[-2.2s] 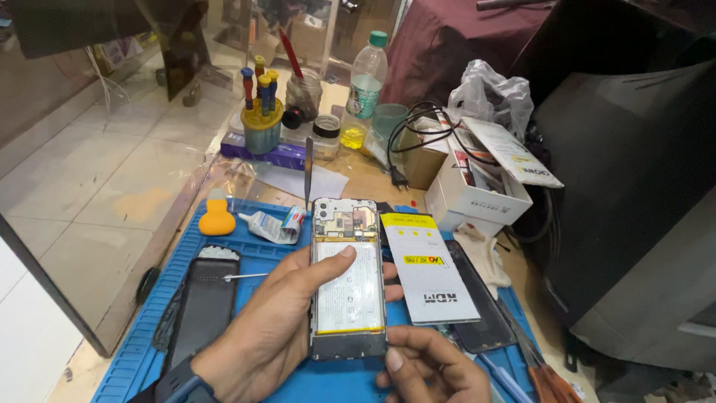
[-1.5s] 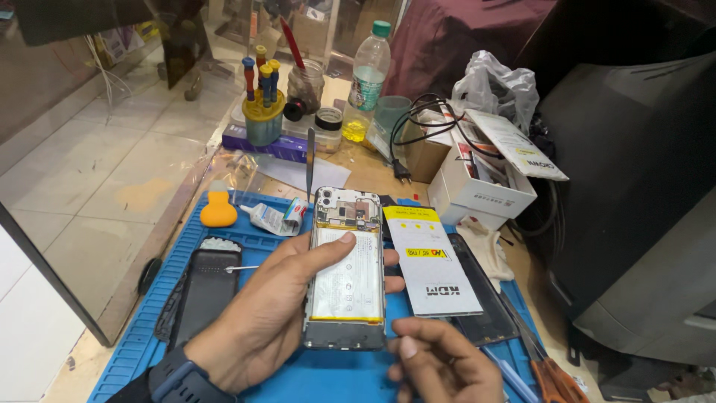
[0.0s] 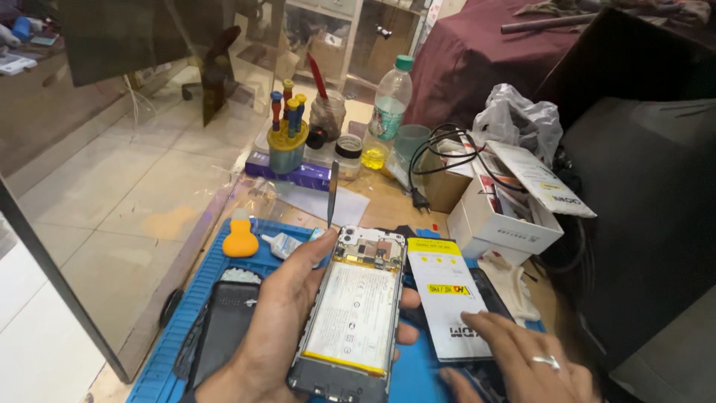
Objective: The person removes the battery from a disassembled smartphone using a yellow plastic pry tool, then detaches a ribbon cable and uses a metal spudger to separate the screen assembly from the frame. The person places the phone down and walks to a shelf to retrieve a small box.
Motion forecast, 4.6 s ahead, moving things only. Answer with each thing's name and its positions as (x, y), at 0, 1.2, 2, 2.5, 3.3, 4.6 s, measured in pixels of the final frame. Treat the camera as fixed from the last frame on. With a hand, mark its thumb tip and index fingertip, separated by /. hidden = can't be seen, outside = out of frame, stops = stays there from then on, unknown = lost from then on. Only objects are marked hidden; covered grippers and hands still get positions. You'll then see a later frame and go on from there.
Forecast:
disassembled smartphone: (351, 316) (373, 341) (380, 335) (383, 344) stops
silver phone battery with yellow edges: (350, 317) (372, 344) (380, 342) (383, 349) (381, 351) (385, 356)
yellow pry tool: (241, 241) (241, 241) (241, 241) (241, 241) hidden (330, 348)
translucent pry tool cap: (239, 215) (239, 215) (239, 215) hidden hidden (315, 400)
white and yellow KDM package: (446, 298) (462, 284) stops
left hand: (325, 233)/(396, 255) (379, 283)/(415, 313) (396, 291)/(412, 290) (250, 259)/(244, 219) (237, 259)/(245, 234) (368, 304)/(388, 320)
right hand: (457, 380)/(477, 325) (494, 356)/(494, 323) (427, 358)/(401, 324) (418, 363)/(409, 337) (415, 366)/(406, 333) (414, 364)/(418, 321)

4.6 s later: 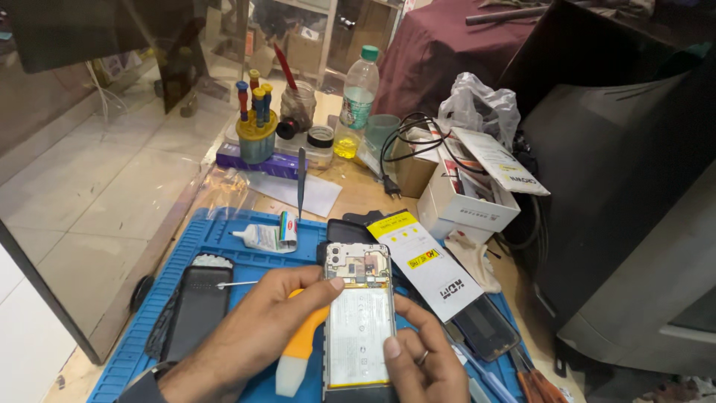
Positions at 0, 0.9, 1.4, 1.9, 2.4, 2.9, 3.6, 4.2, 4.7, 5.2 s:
disassembled smartphone: (359, 325) (363, 318) (345, 329) (339, 328) (340, 328) (339, 329) (327, 338) (341, 329) (342, 328) (348, 332)
silver phone battery with yellow edges: (359, 335) (364, 321) (344, 345) (336, 340) (337, 344) (338, 347) (323, 354) (338, 350) (339, 350) (345, 356)
yellow pry tool: (304, 328) (326, 347) (427, 335) (414, 338) (406, 341) (408, 342) (412, 343) (415, 343) (416, 338) (421, 337)
translucent pry tool cap: (290, 376) (339, 389) (426, 301) (410, 307) (394, 315) (395, 315) (410, 314) (409, 317) (413, 309) (417, 306)
left hand: (339, 284)/(360, 300) (337, 291)/(334, 328) (332, 281)/(332, 316) (332, 283)/(344, 298) (348, 306)/(352, 296) (349, 305)/(350, 296) (341, 301)/(346, 313) (354, 309)/(355, 297) (352, 309)/(355, 293) (358, 315)/(361, 298)
right hand: (389, 342)/(393, 302) (347, 376)/(347, 355) (384, 312)/(399, 303) (373, 308)/(383, 292) (369, 308)/(380, 289) (372, 311)/(379, 295) (380, 317)/(378, 316) (374, 311)/(380, 298) (379, 310)/(385, 303) (385, 308)/(398, 302)

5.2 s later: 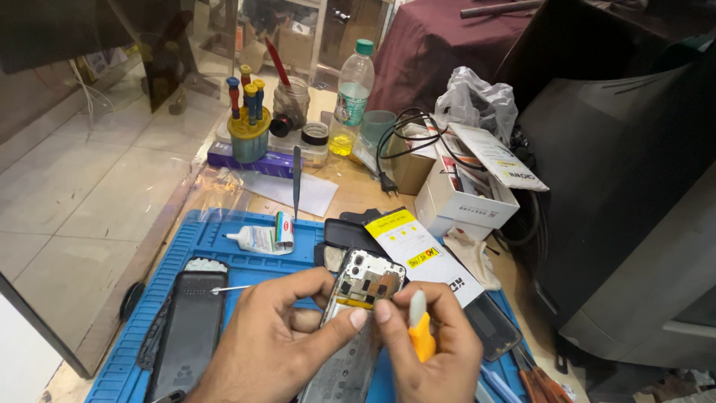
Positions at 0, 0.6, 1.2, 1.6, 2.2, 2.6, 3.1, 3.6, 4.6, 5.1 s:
disassembled smartphone: (348, 334) (315, 301) (311, 280) (318, 285) (317, 287) (319, 292) stops
silver phone battery with yellow edges: (345, 358) (313, 302) (308, 281) (315, 283) (314, 286) (316, 291) (313, 296) (317, 297) (317, 289) (314, 291)
yellow pry tool: (422, 337) (404, 344) (407, 302) (394, 319) (383, 349) (383, 355) (375, 374) (377, 388) (408, 367) (419, 366)
translucent pry tool cap: (417, 306) (402, 298) (381, 268) (346, 302) (325, 340) (326, 342) (320, 354) (324, 357) (374, 331) (381, 332)
left hand: (358, 316)/(360, 299) (294, 257)/(337, 260) (269, 229)/(340, 235) (278, 222)/(348, 232) (277, 229)/(345, 243) (277, 233)/(352, 258) (270, 234)/(347, 251) (276, 235)/(355, 258) (362, 338)/(355, 297) (358, 341)/(355, 300)
right hand: (385, 308)/(397, 301) (413, 317)/(398, 300) (396, 301)/(393, 268) (380, 321)/(390, 292) (361, 362)/(366, 333) (363, 363)/(366, 336) (346, 381)/(350, 353) (338, 378)/(359, 358) (376, 347)/(377, 344) (376, 346)/(384, 335)

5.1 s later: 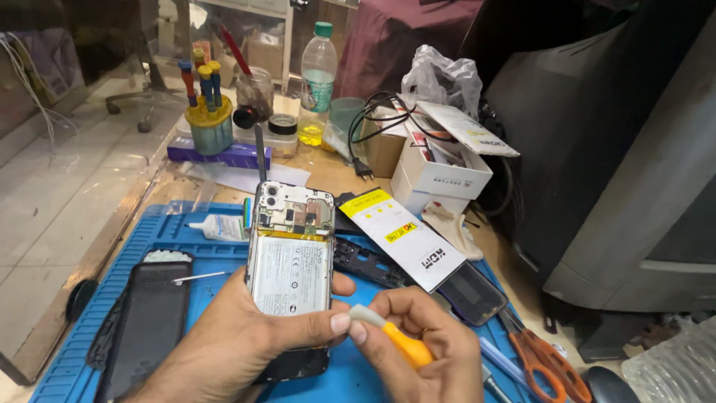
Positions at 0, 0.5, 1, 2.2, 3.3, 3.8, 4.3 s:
disassembled smartphone: (290, 278) (291, 281) (283, 326) (284, 351) (294, 348) (294, 348) (281, 343)
silver phone battery with yellow edges: (291, 279) (291, 286) (280, 331) (282, 357) (279, 355) (278, 352) (277, 349)
yellow pry tool: (408, 346) (395, 380) (419, 348) (387, 318) (421, 325) (459, 309) (425, 314)
translucent pry tool cap: (366, 316) (382, 310) (411, 282) (340, 297) (309, 257) (383, 328) (383, 328)
left hand: (341, 325)/(336, 285) (346, 315)/(343, 285) (301, 320)/(283, 314) (313, 297)/(268, 274) (301, 264)/(297, 252) (356, 298)/(353, 254) (280, 399)/(212, 308)
right hand: (362, 331)/(369, 319) (385, 311)/(389, 338) (412, 287)/(400, 307) (363, 314)/(368, 286) (405, 306)/(415, 297) (456, 293)/(466, 287) (407, 293)/(416, 293)

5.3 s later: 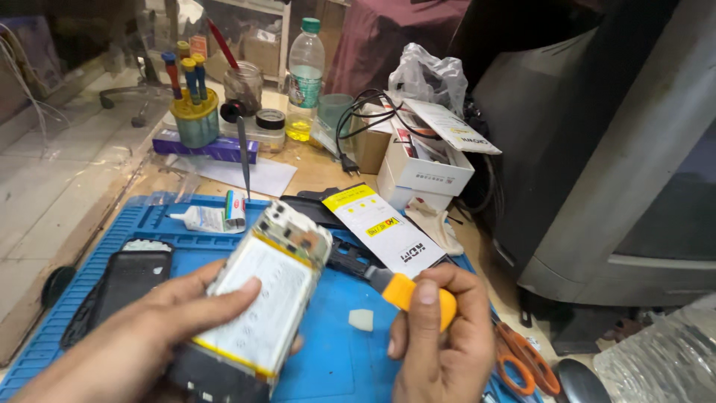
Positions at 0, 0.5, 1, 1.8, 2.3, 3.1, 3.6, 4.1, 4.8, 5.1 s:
disassembled smartphone: (257, 302) (278, 236) (271, 253) (273, 262) (270, 263) (263, 265) (264, 268) (268, 264) (244, 244) (269, 253)
silver phone battery with yellow edges: (256, 305) (280, 243) (273, 256) (277, 265) (274, 269) (272, 267) (278, 266) (286, 258) (267, 241) (295, 260)
yellow pry tool: (420, 300) (391, 308) (363, 312) (354, 325) (346, 344) (320, 384) (331, 386) (357, 363) (340, 350) (337, 352)
left hand: (258, 286)/(274, 277) (275, 204)/(310, 226) (227, 190)/(320, 227) (235, 190)/(331, 236) (245, 196)/(322, 245) (236, 197)/(317, 243) (253, 204)/(320, 249) (253, 201)/(326, 240) (214, 187)/(293, 222) (258, 207)/(317, 249)
right hand: (426, 283)/(424, 280) (368, 306)/(386, 285) (338, 322)/(348, 293) (324, 337)/(334, 310) (310, 347)/(314, 315) (304, 363)/(296, 315) (306, 344)/(305, 310) (325, 334)/(329, 307) (322, 333)/(325, 307) (312, 322)/(352, 268)

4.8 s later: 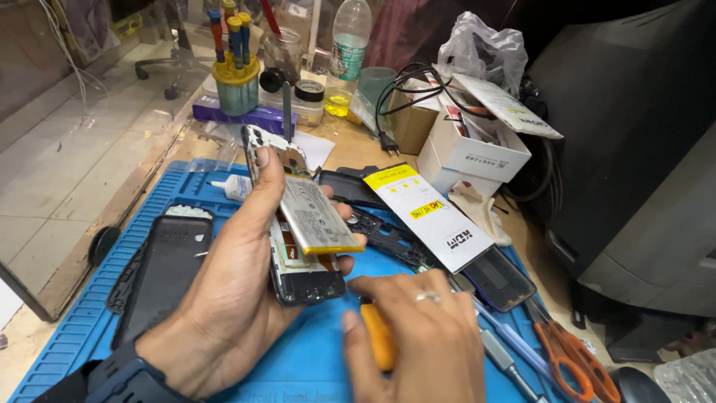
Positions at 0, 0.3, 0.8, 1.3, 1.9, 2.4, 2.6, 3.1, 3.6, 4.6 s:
disassembled smartphone: (291, 217) (317, 229) (329, 246) (275, 223) (288, 224) (288, 222) (290, 225) (276, 223) (297, 236) (300, 238)
silver phone battery with yellow edges: (314, 216) (342, 238) (367, 250) (402, 268) (383, 273) (394, 279) (427, 270) (347, 338) (316, 350) (316, 353)
left hand: (258, 156)/(333, 198) (302, 180)/(357, 229) (310, 182)/(368, 245) (222, 155)/(320, 186) (226, 153)/(337, 187) (228, 151)/(338, 187) (230, 150)/(344, 188) (215, 144)/(338, 179) (232, 148)/(361, 198) (252, 156)/(366, 196)
right hand: (358, 316)/(362, 289) (352, 304)/(398, 251) (403, 306)/(417, 282) (421, 295)/(438, 283) (397, 308)/(418, 274) (413, 305)/(424, 262) (456, 296)/(469, 258) (358, 367)/(384, 324) (322, 358)/(362, 321) (363, 352)/(371, 315)

